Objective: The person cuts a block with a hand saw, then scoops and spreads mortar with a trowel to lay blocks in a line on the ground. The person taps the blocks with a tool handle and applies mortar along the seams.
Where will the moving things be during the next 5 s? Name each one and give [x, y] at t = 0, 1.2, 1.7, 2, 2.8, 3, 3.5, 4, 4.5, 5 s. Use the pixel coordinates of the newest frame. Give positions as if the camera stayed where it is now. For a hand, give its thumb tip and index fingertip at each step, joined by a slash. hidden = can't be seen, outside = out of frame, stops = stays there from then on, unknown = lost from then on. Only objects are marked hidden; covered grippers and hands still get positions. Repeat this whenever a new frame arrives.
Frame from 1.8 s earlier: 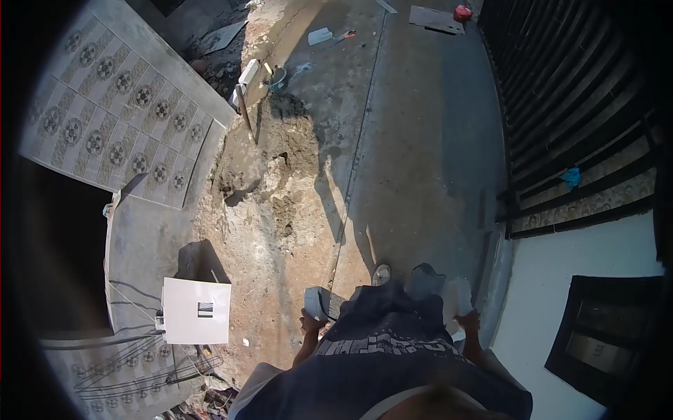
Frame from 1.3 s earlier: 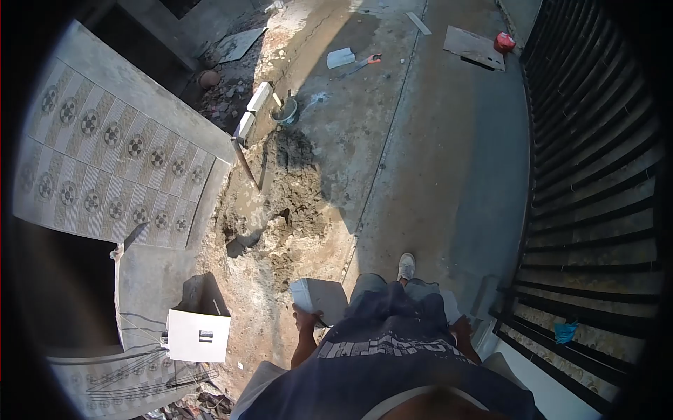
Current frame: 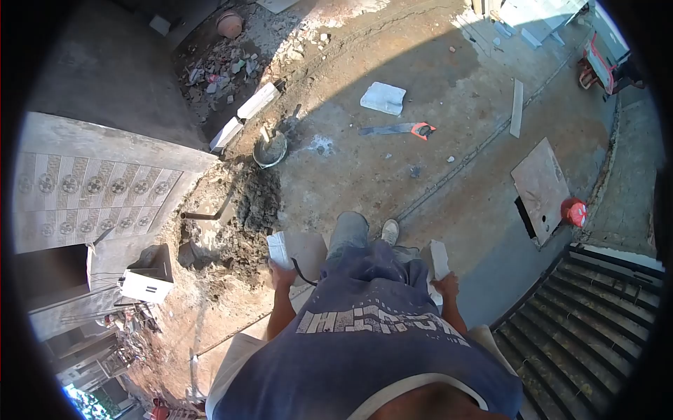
large white concrete block: [297, 255] [311, 108] [314, 99] [313, 99] [316, 101] [316, 101] [315, 103] [315, 102] [312, 101] [310, 101]
chipped white concrete block: [439, 265] [410, 60] [402, 68] [405, 68] stops
hand saw with orange handle: [401, 129] [401, 129] [401, 129] [401, 129] [401, 129] [401, 129] [404, 126] [413, 123] [385, 67] [329, 77]
left hand: [300, 271]/[267, 260] [311, 118]/[294, 108] [314, 108]/[301, 97] [312, 108]/[299, 95] [310, 109]/[299, 94] [311, 108]/[299, 94] [310, 109]/[298, 96] [310, 108]/[298, 95] [307, 110]/[295, 99] [300, 103]/[292, 102]
right hand: [432, 283]/[451, 275] [415, 64]/[422, 53] [406, 76]/[410, 63] [409, 76]/[414, 62] [426, 135]/[425, 127] [425, 135]/[425, 128] [420, 134]/[423, 129] [434, 126]/[434, 126] [414, 64]/[415, 60] [354, 79]/[354, 79]

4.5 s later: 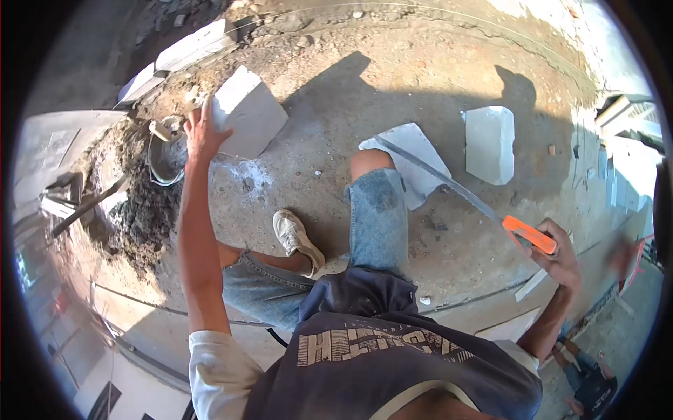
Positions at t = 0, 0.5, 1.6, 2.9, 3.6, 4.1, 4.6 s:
large white concrete block: [249, 113] [238, 116] [227, 116] stops
hand saw with orange handle: [471, 197] [274, 112] [228, 162] [253, 152] [239, 136] [231, 121] [227, 114]
left hand: [228, 132]/[209, 96] [212, 116]/[200, 103] [202, 103]/[191, 102] [207, 102]/[193, 102] [208, 104]/[194, 100] [210, 104]/[196, 103] [210, 106]/[196, 106]
right hand: [528, 251]/[539, 241] [340, 195]/[348, 184] [281, 221]/[290, 198] [281, 193]/[287, 170] [266, 180]/[273, 161] [254, 159]/[261, 142] [237, 151]/[245, 132]

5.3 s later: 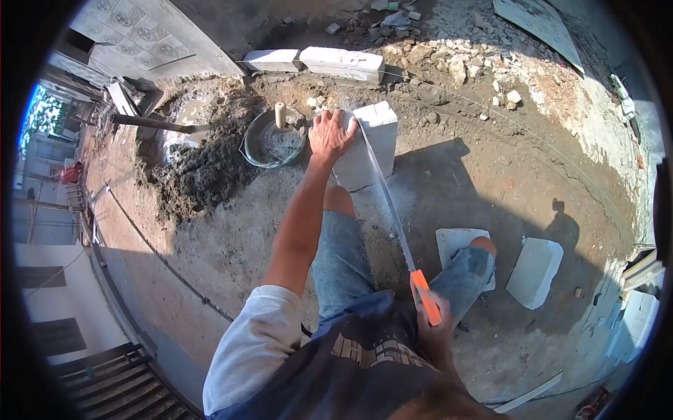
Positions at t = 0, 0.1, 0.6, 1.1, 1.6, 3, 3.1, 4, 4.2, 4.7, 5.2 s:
large white concrete block: [366, 146] [368, 145] [370, 147] [368, 147] [367, 147] [367, 151] [369, 151] [376, 150] [369, 148] [377, 151] [383, 160]
hand saw with orange handle: [400, 231] [397, 220] [399, 217] [383, 177] [387, 189] [402, 233] [397, 221] [382, 166] [402, 221] [403, 218] [396, 172]
left hand: [356, 123]/[339, 115] [356, 126]/[339, 116] [358, 128]/[343, 117] [357, 126]/[341, 120] [356, 118]/[340, 110] [372, 139]/[357, 112] [376, 143]/[359, 115] [381, 142]/[357, 112] [376, 134]/[354, 109] [375, 135]/[357, 109] [383, 143]/[362, 114]
right hand: [420, 294]/[425, 279] [420, 292]/[425, 278] [418, 290]/[425, 274] [405, 240]/[418, 218] [409, 251]/[423, 234] [419, 295]/[432, 277] [414, 287]/[428, 270] [384, 196]/[399, 183] [414, 281]/[426, 262] [412, 282]/[427, 263] [388, 200]/[400, 189]

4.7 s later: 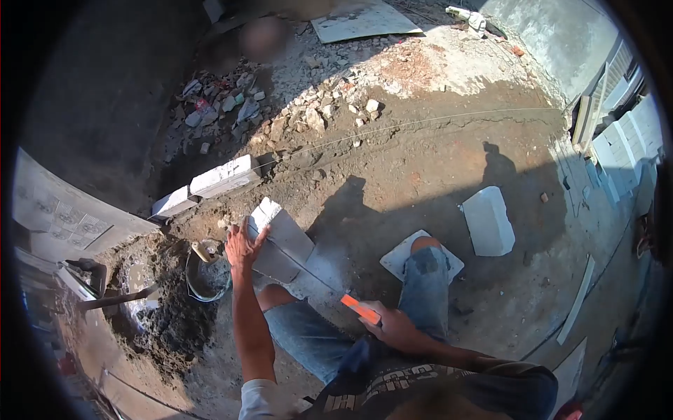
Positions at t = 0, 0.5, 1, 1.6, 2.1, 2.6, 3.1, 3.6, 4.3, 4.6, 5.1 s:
hand saw with orange handle: [321, 281] [293, 252] [305, 263] [288, 253] [289, 259] [287, 266] [294, 271] [304, 271] [323, 289] [317, 282] [329, 289]
left hand: [268, 231]/[245, 218] [278, 233]/[251, 220] [286, 237]/[254, 224] [281, 231]/[250, 220] [285, 237]/[253, 225] [283, 237]/[252, 224] [281, 236]/[251, 226] [275, 226]/[246, 216] stops
right hand: [363, 322]/[365, 300] [302, 276]/[306, 261] [324, 284]/[328, 268] [307, 273]/[310, 255] [312, 280]/[314, 266] [308, 280]/[312, 267] [318, 287]/[320, 275] [333, 297]/[335, 282] [358, 320]/[356, 305] [356, 312]/[355, 298] [375, 326]/[374, 309]

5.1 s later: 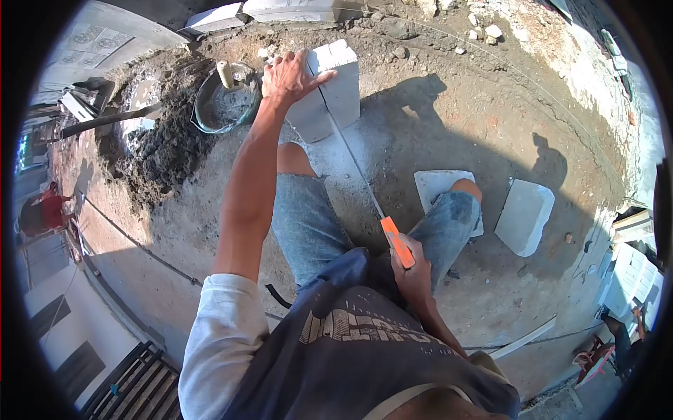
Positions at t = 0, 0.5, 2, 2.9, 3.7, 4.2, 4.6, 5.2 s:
large white concrete block: [326, 91] [326, 89] [318, 88] [316, 96] stops
hand saw with orange handle: [365, 182] [367, 182] [343, 142] [345, 145] [355, 167] [346, 149] stops
left hand: [335, 78]/[304, 55] [333, 77]/[303, 52] [328, 70]/[298, 45] [323, 68]/[300, 49] [324, 67]/[298, 45] [328, 71]/[303, 46] [320, 69]/[296, 45] [318, 63]/[295, 44]
right hand: [392, 251]/[402, 234] [389, 248]/[396, 232] [358, 175]/[365, 161] [360, 184]/[366, 173] [372, 204]/[376, 192] [359, 178]/[363, 166] [365, 192]/[366, 178] [364, 186]/[365, 172]

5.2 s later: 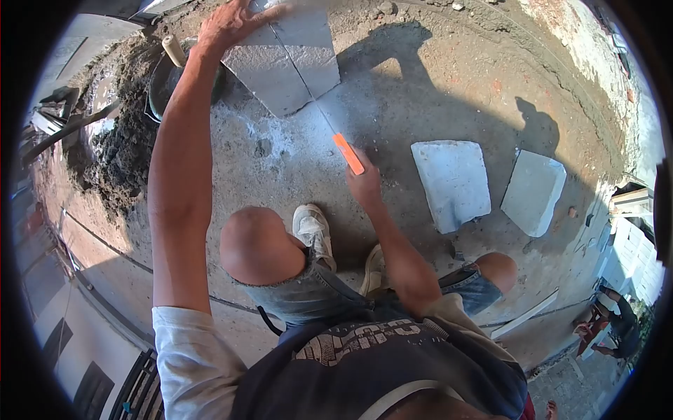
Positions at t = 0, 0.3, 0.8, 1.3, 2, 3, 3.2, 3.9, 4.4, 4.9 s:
large white concrete block: [285, 63] [283, 60] [284, 58] [283, 71] [285, 71] [291, 78] [279, 87] [186, 169] [195, 199] [189, 184]
hand saw with orange handle: [329, 124] [336, 141] [335, 158] [338, 138] [453, 203] [506, 186] [506, 186] [506, 186] hidden hidden
narrow white concrete block piece: hidden hidden hidden [326, 48] [310, 46] [340, 58] [324, 72] [505, 112] [500, 154] [506, 123]
left hand: [283, 13]/outside [283, 13]/outside [284, 8]/outside [312, 10]/outside [281, 15]/outside [314, 85]/[295, 28] [294, 107]/[276, 46] [160, 199]/[152, 201] [170, 237]/[181, 239] [139, 99]/[159, 96]
right hand: [353, 165]/[354, 148] [359, 184]/[359, 167] [367, 210]/[366, 196] [361, 181]/[363, 164] [483, 299]/[489, 278] [503, 195]/[530, 150] [365, 125]/[363, 51] [540, 123]/[553, 130] [496, 199]/[505, 195] [530, 102]/[537, 98]

